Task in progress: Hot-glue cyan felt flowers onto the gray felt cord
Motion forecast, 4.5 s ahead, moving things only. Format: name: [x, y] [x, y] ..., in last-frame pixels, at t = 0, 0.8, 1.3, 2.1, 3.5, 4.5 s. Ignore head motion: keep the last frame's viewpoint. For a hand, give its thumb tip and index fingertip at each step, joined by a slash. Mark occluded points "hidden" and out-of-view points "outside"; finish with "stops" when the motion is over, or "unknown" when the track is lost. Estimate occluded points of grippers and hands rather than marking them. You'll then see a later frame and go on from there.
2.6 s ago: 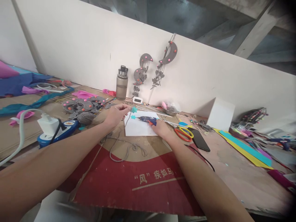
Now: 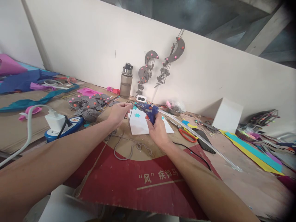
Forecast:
blue hot glue gun: [150, 111] [154, 115] [155, 116] stops
gray cord with cyan felt flower: [134, 108] [135, 107] [137, 107] [143, 115] [144, 119] [144, 120]
left hand: [134, 106]/[132, 109] [133, 106]/[131, 108] [134, 106]/[134, 108] [139, 113]/[141, 114] [144, 117]/[144, 118] [145, 119]/[144, 120]

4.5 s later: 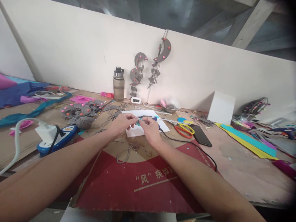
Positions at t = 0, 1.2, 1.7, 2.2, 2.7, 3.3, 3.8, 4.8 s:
gray cord with cyan felt flower: [138, 122] [139, 123] [139, 124] [137, 125] [136, 125] [138, 124] [128, 114] [123, 106]
left hand: [138, 121]/[138, 122] [139, 123]/[140, 122] [140, 122]/[139, 123] [137, 123]/[137, 124] [136, 122]/[136, 124] [139, 121]/[138, 122] [127, 111]/[127, 113] [122, 104]/[121, 105]
right hand: [140, 121]/[140, 122] [141, 120]/[143, 123] [141, 122]/[142, 124] [139, 123]/[140, 125] [140, 122]/[139, 125] [141, 121]/[140, 123] [138, 122]/[134, 123] [153, 121]/[156, 119]

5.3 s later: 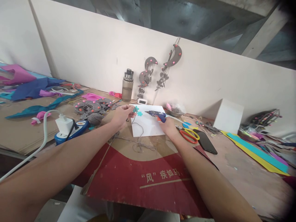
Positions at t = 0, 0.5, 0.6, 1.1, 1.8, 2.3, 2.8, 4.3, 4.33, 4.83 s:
blue hot glue gun: [158, 115] [163, 109] [162, 108] [153, 111] [151, 112] stops
right hand: [160, 123]/[162, 121] [160, 115]/[161, 114] [160, 114]/[161, 113] [152, 119]/[153, 113] [150, 120]/[150, 115] stops

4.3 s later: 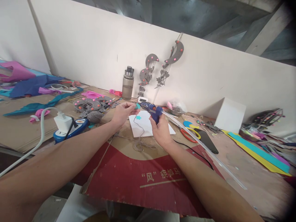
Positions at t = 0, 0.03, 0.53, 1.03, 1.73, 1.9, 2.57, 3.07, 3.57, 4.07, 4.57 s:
blue hot glue gun: [154, 110] [154, 110] [152, 111] [153, 111] [154, 111] [154, 111] [158, 117] [164, 123] stops
gray cord with cyan felt flower: [138, 107] [138, 107] [137, 107] [138, 107] [138, 107] [138, 107] [143, 112] [145, 113] [147, 115] stops
left hand: [137, 106]/[135, 107] [137, 106]/[135, 107] [137, 105]/[135, 106] [137, 105]/[135, 106] [137, 106]/[135, 107] [137, 106]/[135, 107] [142, 111]/[140, 113] [144, 113]/[143, 114] [145, 114]/[144, 115] stops
right hand: [152, 118]/[154, 112] [152, 118]/[154, 112] [150, 119]/[153, 113] [151, 118]/[154, 112] [152, 118]/[155, 111] [152, 118]/[155, 111] [158, 121]/[159, 123] [154, 119]/[156, 118] unknown

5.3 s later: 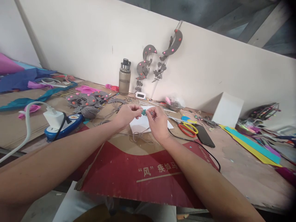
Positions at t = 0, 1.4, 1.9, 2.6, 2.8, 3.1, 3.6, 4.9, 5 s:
gray cord with cyan felt flower: [144, 112] [140, 121] [140, 121] stops
left hand: [144, 111]/[143, 113] [140, 119]/[141, 121] [141, 120]/[140, 122] stops
right hand: [149, 112]/[148, 114] [145, 120]/[144, 121] [144, 120]/[143, 121] stops

